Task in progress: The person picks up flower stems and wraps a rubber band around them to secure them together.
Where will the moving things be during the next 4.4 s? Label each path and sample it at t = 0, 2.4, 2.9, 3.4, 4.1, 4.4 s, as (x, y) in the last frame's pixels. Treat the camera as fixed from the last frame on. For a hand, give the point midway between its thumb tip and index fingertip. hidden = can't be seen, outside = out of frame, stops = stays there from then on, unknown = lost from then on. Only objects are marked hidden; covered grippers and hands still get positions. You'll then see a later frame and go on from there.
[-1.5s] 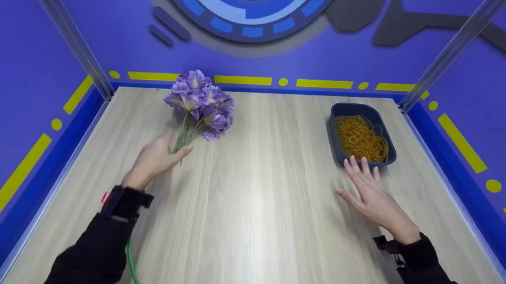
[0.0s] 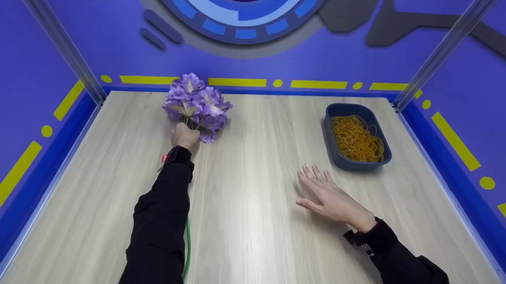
bunch of purple flowers: (195, 113) (224, 137) (219, 136) (214, 135) (210, 132) (203, 131)
left hand: (196, 135) (250, 153) (245, 144) (234, 143) (230, 140) (223, 138)

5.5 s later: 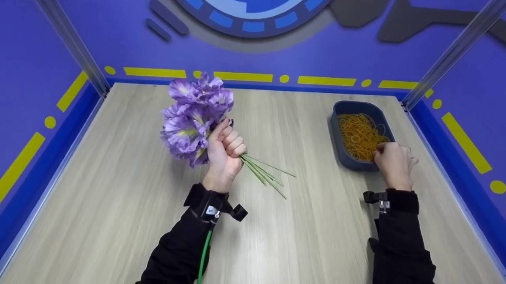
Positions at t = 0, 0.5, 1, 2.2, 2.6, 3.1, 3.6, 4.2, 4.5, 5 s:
yellow rubber band: hidden hidden (378, 151) (336, 154) (320, 165) (306, 181) (294, 183) (289, 184) (288, 183) (283, 185)
right hand: (377, 153) (374, 156) (378, 151) (346, 153) (331, 168) (318, 183) (309, 185) (302, 185) (300, 183) (295, 181)

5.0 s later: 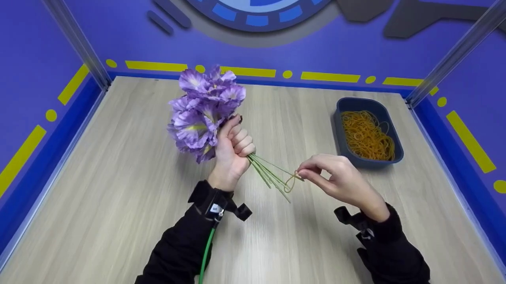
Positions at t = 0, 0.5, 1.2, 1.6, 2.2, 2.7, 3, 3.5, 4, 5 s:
bunch of purple flowers: (215, 123) (223, 125) (226, 125) (222, 124) (215, 122) (221, 123) (230, 128) (195, 128) stops
yellow rubber band: (291, 181) (291, 184) (285, 178) (284, 179) (280, 178) (276, 177) (275, 172) (259, 175) (266, 177) (265, 170)
left hand: (236, 131) (244, 135) (247, 137) (243, 135) (238, 132) (243, 135) (250, 139) (223, 133) (226, 134) (227, 138)
right hand: (303, 178) (298, 177) (290, 171) (286, 178) (281, 191) (275, 181) (272, 172) (255, 195) (274, 197) (264, 181)

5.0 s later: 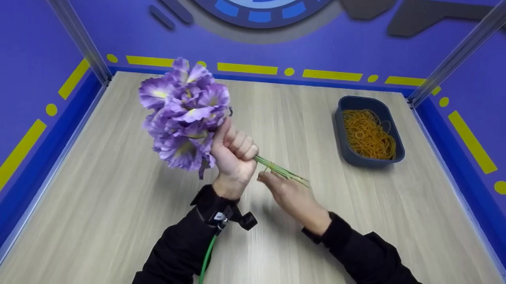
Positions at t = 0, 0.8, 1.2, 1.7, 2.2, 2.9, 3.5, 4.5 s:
bunch of purple flowers: (200, 125) (208, 122) (224, 124) (207, 127) (180, 124) (168, 122) (177, 120) (179, 123)
yellow rubber band: (267, 167) (271, 172) (281, 183) (278, 179) (260, 167) (259, 157) (257, 160) (258, 161)
left hand: (230, 136) (238, 142) (251, 145) (237, 145) (217, 136) (208, 132) (209, 128) (215, 131)
right hand: (267, 178) (283, 183) (290, 168) (274, 175) (260, 206) (298, 179) (288, 171) (269, 198)

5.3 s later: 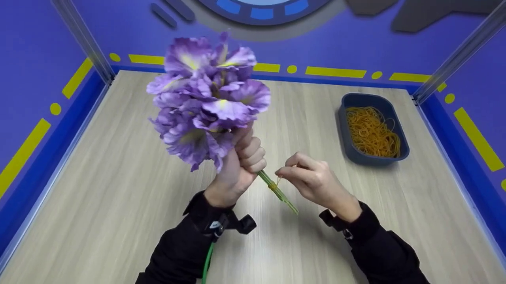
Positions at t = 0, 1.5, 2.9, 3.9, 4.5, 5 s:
bunch of purple flowers: (220, 121) (174, 122) (175, 112) (184, 110) (182, 109) (192, 109)
yellow rubber band: (273, 185) (260, 166) (255, 161) (257, 165) (258, 165) (262, 171)
left hand: (246, 142) (213, 136) (210, 127) (215, 125) (214, 126) (222, 126)
right hand: (282, 176) (260, 204) (293, 186) (294, 187) (296, 185) (291, 181)

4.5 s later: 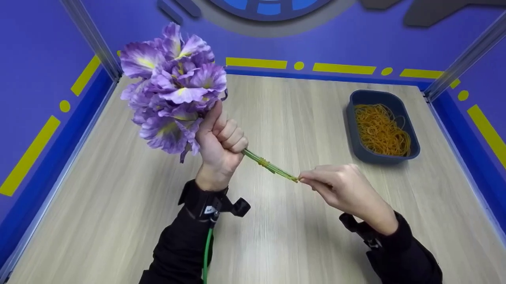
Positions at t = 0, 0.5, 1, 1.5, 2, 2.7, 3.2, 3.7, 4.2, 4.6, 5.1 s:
bunch of purple flowers: (188, 106) (198, 107) (220, 113) (246, 124) (233, 123) (231, 123) (234, 123) (244, 120) (256, 113) (273, 99) (294, 96)
yellow rubber band: (264, 163) (268, 169) (278, 177) (294, 190) (290, 180) (287, 178) (287, 181) (287, 182) (289, 178) (299, 164) (307, 162)
left hand: (220, 124) (228, 123) (243, 128) (265, 139) (256, 135) (255, 134) (258, 135) (267, 135) (279, 135) (296, 134) (303, 142)
right hand: (303, 184) (297, 180) (295, 183) (295, 179) (301, 179) (295, 183) (294, 197) (290, 195) (294, 192) (301, 178) (307, 174)

